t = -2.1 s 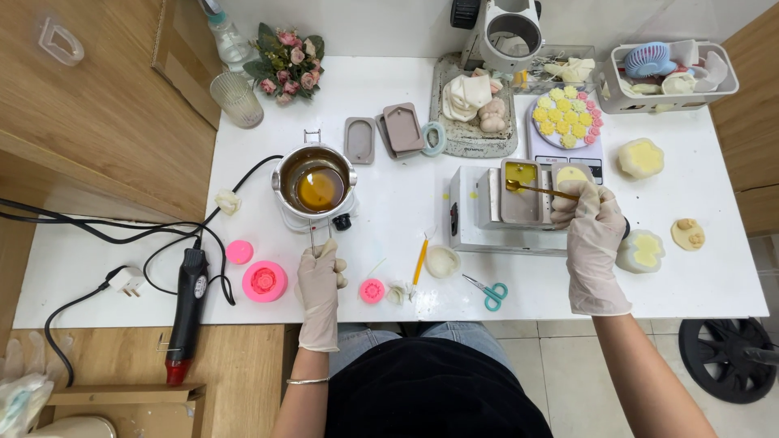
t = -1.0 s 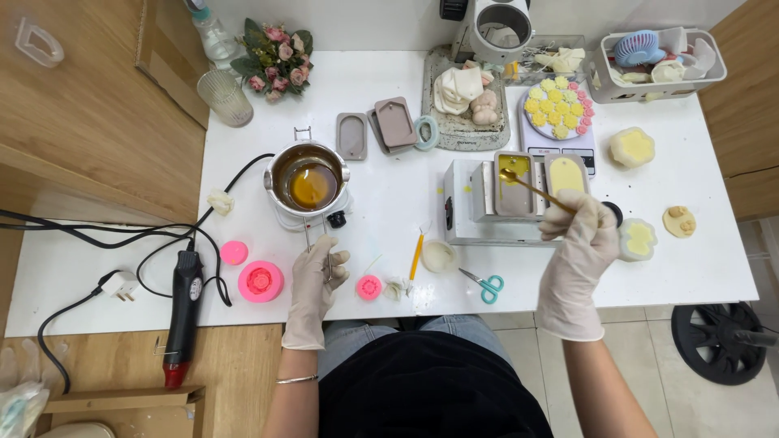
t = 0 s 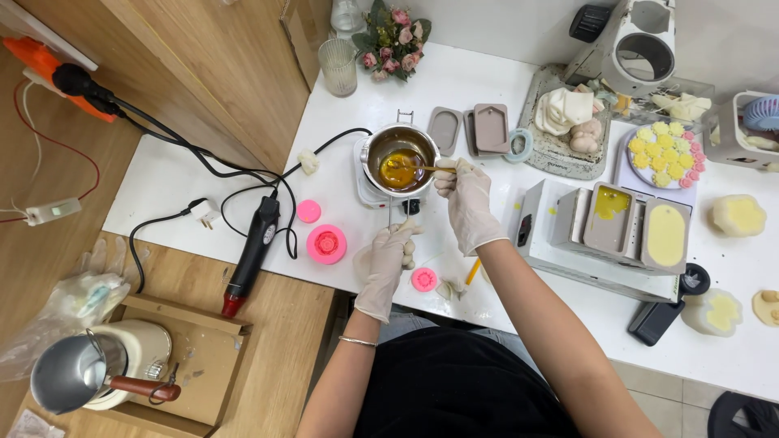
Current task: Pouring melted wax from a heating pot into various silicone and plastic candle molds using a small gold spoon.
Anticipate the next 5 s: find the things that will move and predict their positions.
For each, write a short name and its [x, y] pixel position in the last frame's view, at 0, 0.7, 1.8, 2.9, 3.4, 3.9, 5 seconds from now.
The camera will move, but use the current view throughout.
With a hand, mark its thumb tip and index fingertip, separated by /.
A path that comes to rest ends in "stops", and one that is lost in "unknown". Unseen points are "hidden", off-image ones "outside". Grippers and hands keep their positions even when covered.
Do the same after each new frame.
small gold spoon: [431, 168] [531, 169] [648, 227] [435, 168] [434, 167] [458, 176] [640, 214]
left hand: [409, 221]/[417, 232] [360, 217]/[399, 221] [409, 218]/[421, 224] stops
right hand: [462, 158]/[442, 164] [587, 170]/[562, 174] [707, 237]/[681, 236] [463, 151]/[448, 160] [473, 156]/[456, 164] [502, 164]/[480, 173] [696, 218]/[678, 223]

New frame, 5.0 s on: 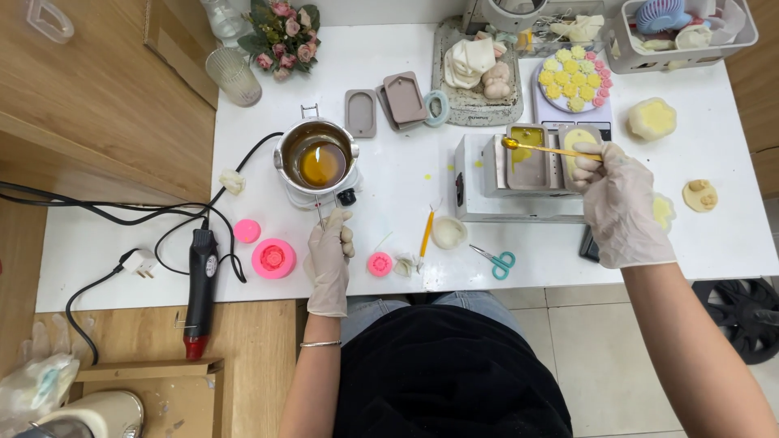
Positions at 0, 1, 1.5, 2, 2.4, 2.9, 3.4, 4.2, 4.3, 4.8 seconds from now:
small gold spoon: [550, 150] [577, 160] [407, 147] [355, 153] [347, 160] [398, 139] [541, 140] [578, 147] [573, 144] [566, 140]
right hand: [598, 141]/[584, 150] [638, 146]/[611, 157] [455, 128]/[432, 137] [377, 127]/[366, 142] [382, 135]/[366, 147] [444, 116]/[426, 131] [586, 128]/[569, 138] [630, 130]/[608, 139] [613, 130]/[598, 140] [588, 132]/[580, 136]

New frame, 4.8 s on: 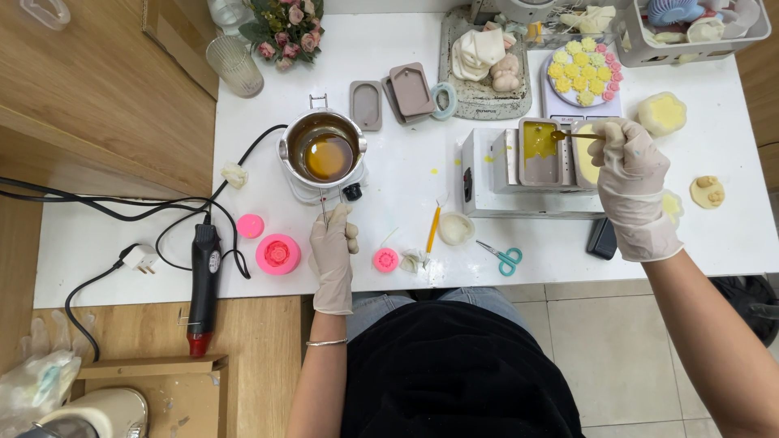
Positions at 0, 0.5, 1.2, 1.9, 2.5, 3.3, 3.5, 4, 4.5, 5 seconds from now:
small gold spoon: [584, 135] [415, 141] [357, 149] [461, 117] [589, 151] [599, 135] [596, 135] [569, 112] [361, 146] [361, 146]
right hand: [609, 127]/[599, 130] [463, 123]/[441, 133] [389, 124]/[374, 137] [513, 93]/[497, 106] [647, 140]/[622, 149] [641, 121]/[623, 128] [633, 120]/[617, 128] [631, 94]/[604, 105] [381, 115]/[372, 130] [390, 117]/[377, 134]

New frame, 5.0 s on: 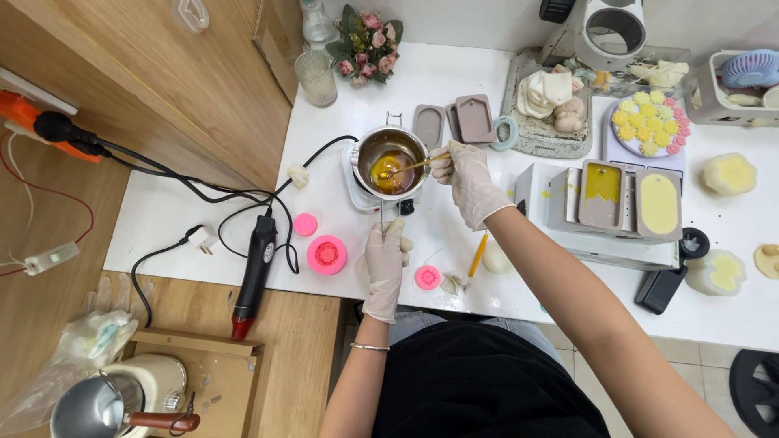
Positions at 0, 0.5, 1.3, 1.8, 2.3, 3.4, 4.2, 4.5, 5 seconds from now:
small gold spoon: [420, 163] [480, 148] [664, 185] [659, 182] [678, 173] [433, 166] [412, 161] [453, 148] [611, 166]
right hand: [452, 140]/[437, 154] [528, 125]/[506, 138] [723, 181]/[707, 186] [727, 166]/[698, 176] [738, 149]/[709, 164] [467, 139]/[451, 153] [446, 133]/[433, 145] [496, 121]/[477, 135] [678, 149]/[649, 161]

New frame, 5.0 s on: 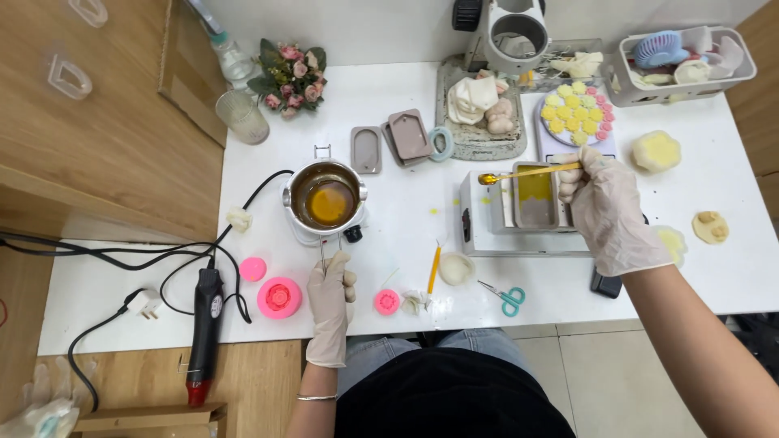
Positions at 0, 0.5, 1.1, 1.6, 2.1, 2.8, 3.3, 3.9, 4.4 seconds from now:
small gold spoon: [531, 172] [580, 196] [580, 199] [566, 193] [566, 184] [356, 191] [352, 190] [483, 163] [574, 191]
right hand: [586, 148]/[563, 163] [639, 177]/[614, 188] [619, 181]/[600, 189] [606, 178]/[587, 187] [602, 175]/[588, 180] [377, 163]/[369, 176] [385, 160]/[373, 176] [536, 131]/[521, 149] [633, 170]/[615, 180]

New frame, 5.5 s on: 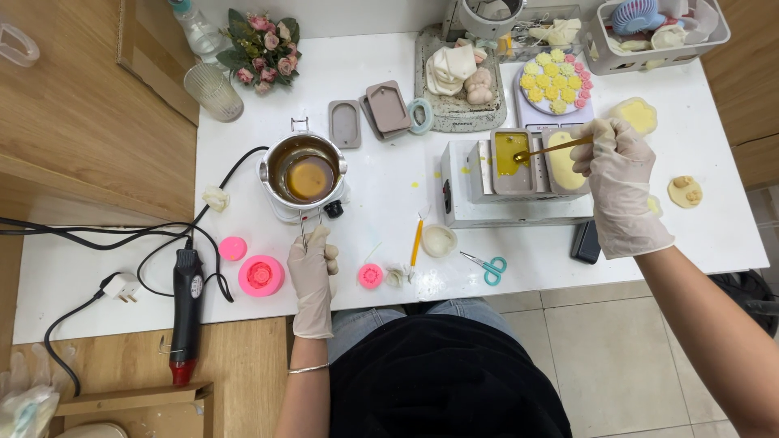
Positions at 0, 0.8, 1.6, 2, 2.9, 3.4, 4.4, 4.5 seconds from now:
small gold spoon: [554, 147] [378, 148] [334, 165] [366, 154] [560, 152] [572, 162] [558, 153] [542, 143]
right hand: [600, 119]/[579, 135] [415, 120]/[400, 133] [365, 135]/[351, 152] [404, 124]/[388, 141] [622, 129]/[598, 142] [629, 136]/[604, 150] [581, 145]/[573, 143] [589, 127]/[572, 134]

